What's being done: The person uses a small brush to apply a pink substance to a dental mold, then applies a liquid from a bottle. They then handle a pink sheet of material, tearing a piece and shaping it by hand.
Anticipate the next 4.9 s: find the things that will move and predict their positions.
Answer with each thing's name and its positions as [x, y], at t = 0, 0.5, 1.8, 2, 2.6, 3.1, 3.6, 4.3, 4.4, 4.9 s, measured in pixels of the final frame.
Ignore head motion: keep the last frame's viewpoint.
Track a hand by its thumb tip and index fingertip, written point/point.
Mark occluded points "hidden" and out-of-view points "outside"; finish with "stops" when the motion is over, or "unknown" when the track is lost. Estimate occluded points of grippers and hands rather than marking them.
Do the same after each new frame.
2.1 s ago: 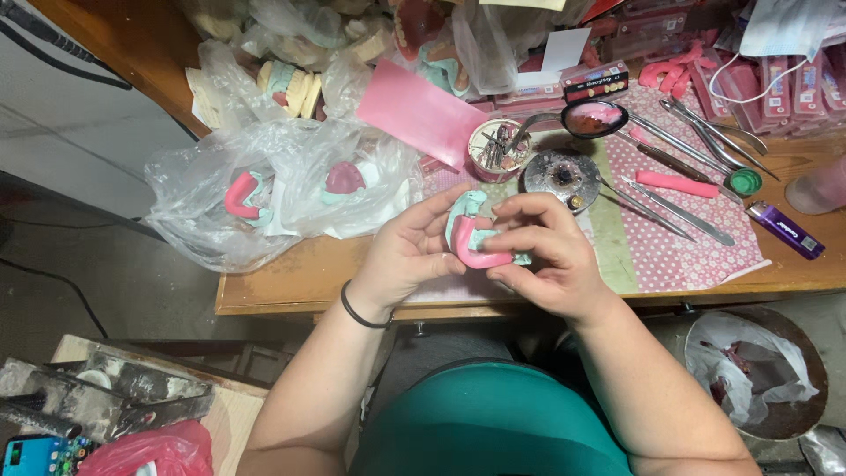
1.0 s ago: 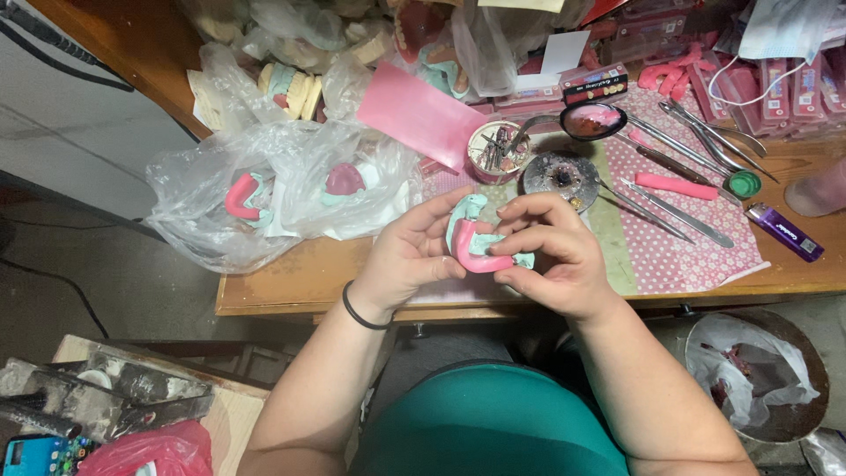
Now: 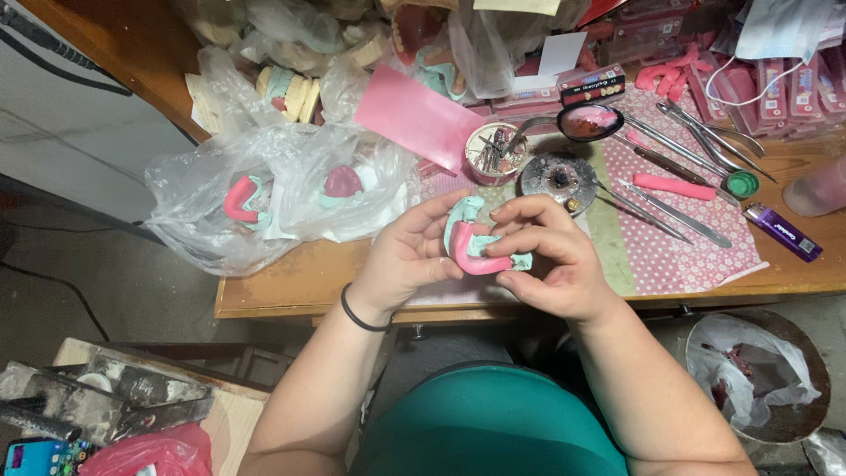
green dental cast with pink U-shaped wax rim: [475, 246] [478, 248] [491, 285] [492, 285] [495, 290] [494, 287] [442, 238] [406, 210] [406, 206] [344, 172]
green dental cast with mauve palate plate: [341, 185] [341, 185] [341, 185] [341, 185] [341, 185] [341, 185] [341, 185] [339, 195] [338, 199] [237, 171]
left hand: [469, 277]/[464, 190] [473, 278]/[468, 194] [471, 273]/[499, 231] [471, 273]/[499, 231] [477, 276]/[508, 238] [478, 273]/[503, 228] [434, 256]/[423, 193] [341, 214]/[332, 169] [344, 218]/[334, 175] [278, 176]/[238, 169]
right hand: [499, 276]/[496, 251] [489, 286]/[489, 256] [499, 276]/[499, 251] [501, 274]/[502, 253] [491, 280]/[488, 259] [493, 275]/[485, 242] [449, 267]/[452, 231] [414, 244]/[427, 186] [413, 239]/[427, 182] [362, 207]/[353, 156]

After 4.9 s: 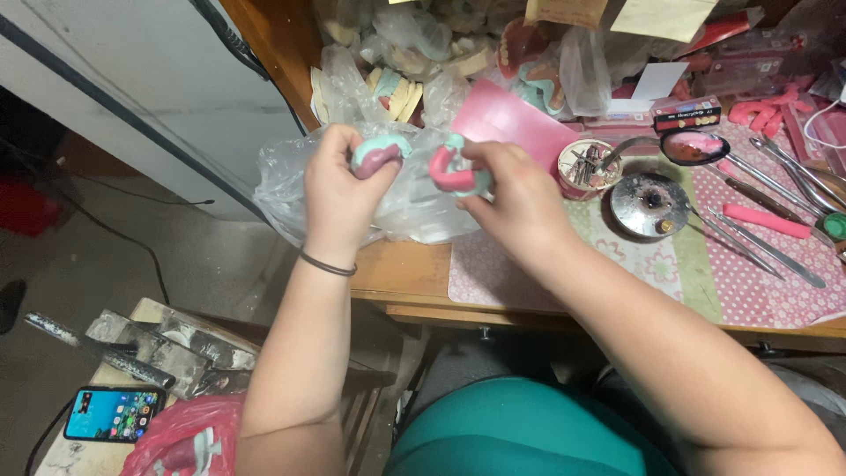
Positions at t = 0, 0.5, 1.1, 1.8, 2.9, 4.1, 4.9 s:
green dental cast with pink U-shaped wax rim: [455, 169] [442, 181] [430, 193] stops
green dental cast with mauve palate plate: [378, 155] [401, 159] [596, 269] [638, 243] [638, 243] [564, 239] hidden
pink wax sheet: [513, 128] [513, 128] [513, 128] [528, 141] [703, 251] [705, 274] [627, 228]
left hand: [394, 166]/[363, 156] [413, 164]/[387, 138] [582, 271]/[590, 250] [526, 135]/[484, 95] [650, 298]/[668, 288] [561, 273]/[561, 200] [577, 228]/[585, 187]
right hand: [464, 204]/[465, 156] [428, 220]/[429, 178] [664, 245]/[682, 252] [743, 236]/[723, 270] [706, 276]/[704, 268] [718, 300]/[735, 303] [675, 273]/[665, 259]

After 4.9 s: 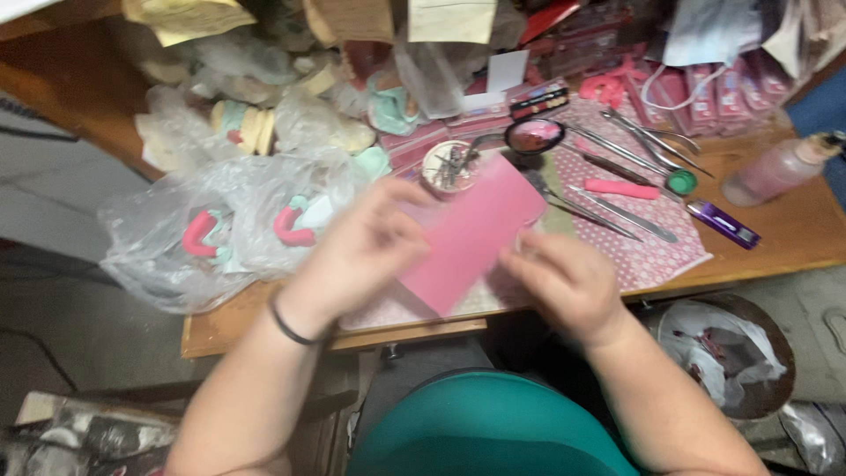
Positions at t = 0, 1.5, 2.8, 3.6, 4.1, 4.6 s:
pink wax sheet: [471, 234] [383, 146] stops
pink wax stick: [621, 189] [462, 251] [468, 240] [470, 241] [482, 245] [484, 246]
left hand: [422, 245]/[422, 202] [445, 265]/[445, 239] [458, 252]/[461, 241] [450, 244]/[464, 244] [459, 253]/[479, 235] [461, 256]/[479, 235]
right hand: [531, 264]/[520, 253] [482, 252]/[478, 238] [471, 242]/[464, 222] [476, 246]/[476, 223] [488, 250]/[493, 231] [490, 251]/[498, 234]

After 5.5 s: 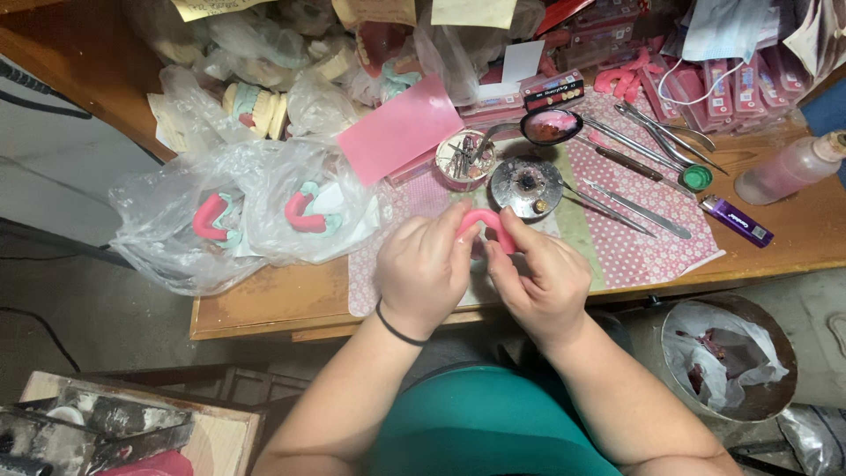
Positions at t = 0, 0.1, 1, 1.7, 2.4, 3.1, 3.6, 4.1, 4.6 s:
pink wax stick: [484, 217] [484, 215] [498, 231] [484, 229] [484, 220] [482, 227] [488, 231] [481, 226] [489, 219]
left hand: [476, 226]/[469, 201] [477, 222]/[470, 198] [491, 258]/[492, 215] [477, 240]/[482, 208] [480, 222]/[484, 203] [478, 233]/[483, 209] [482, 236]/[488, 214] [482, 235]/[488, 202] [474, 236]/[467, 200]
right hand: [494, 243]/[504, 214] [494, 240]/[504, 212] [503, 234]/[510, 215] [490, 246]/[491, 216] [494, 237]/[490, 209] [485, 236]/[507, 228] [491, 246]/[513, 243] [492, 246]/[504, 202] [502, 238]/[505, 209]

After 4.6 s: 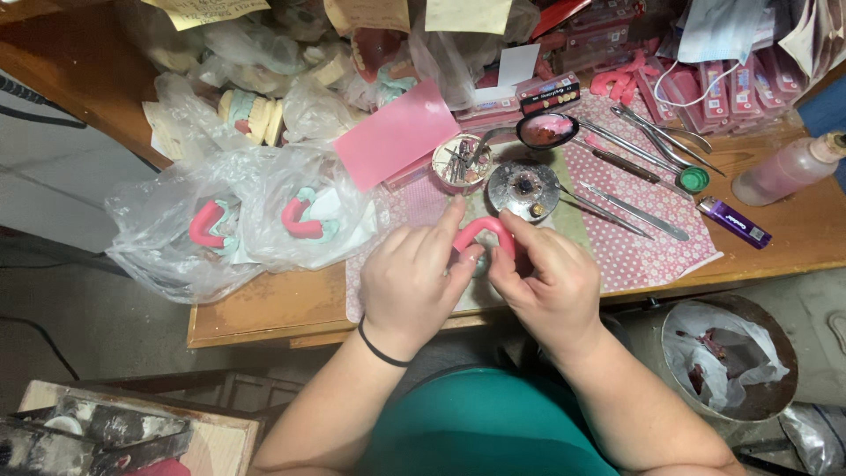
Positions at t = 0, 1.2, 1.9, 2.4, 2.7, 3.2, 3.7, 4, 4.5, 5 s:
pink wax stick: [485, 225] [482, 221] [487, 233] [485, 232] [479, 243] [480, 245] [488, 235] [486, 239] [492, 248] [488, 242]
left hand: [471, 242]/[463, 207] [478, 235]/[470, 202] [475, 236]/[473, 217] [471, 239]/[471, 219] [469, 250]/[475, 225] [489, 245]/[483, 228] [491, 252]/[490, 218] [501, 281]/[495, 216] [493, 285]/[499, 227] [487, 279]/[490, 224]
right hand: [499, 244]/[502, 215] [494, 242]/[493, 216] [503, 238]/[485, 220] [494, 247]/[485, 217] [491, 247]/[483, 229] [503, 240]/[487, 233] [507, 237]/[503, 214] [505, 240]/[501, 218] [506, 245]/[508, 228] [498, 243]/[499, 220]

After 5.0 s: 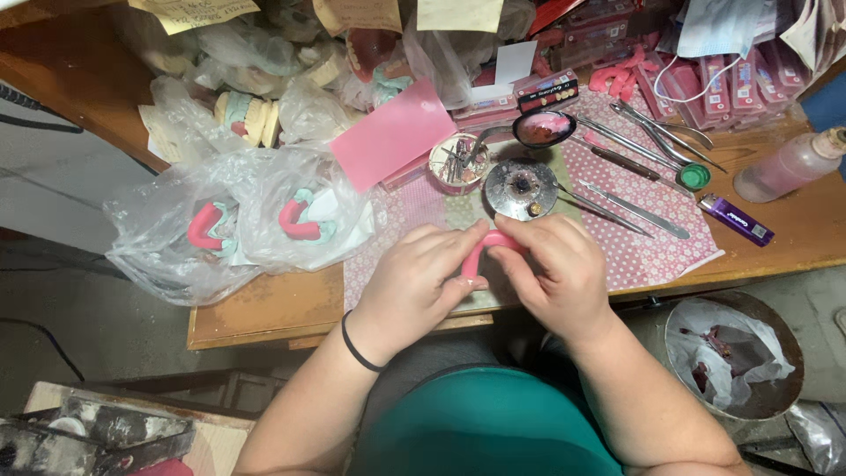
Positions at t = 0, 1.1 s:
left hand: [485, 279]/[487, 224] [472, 244]/[470, 215]

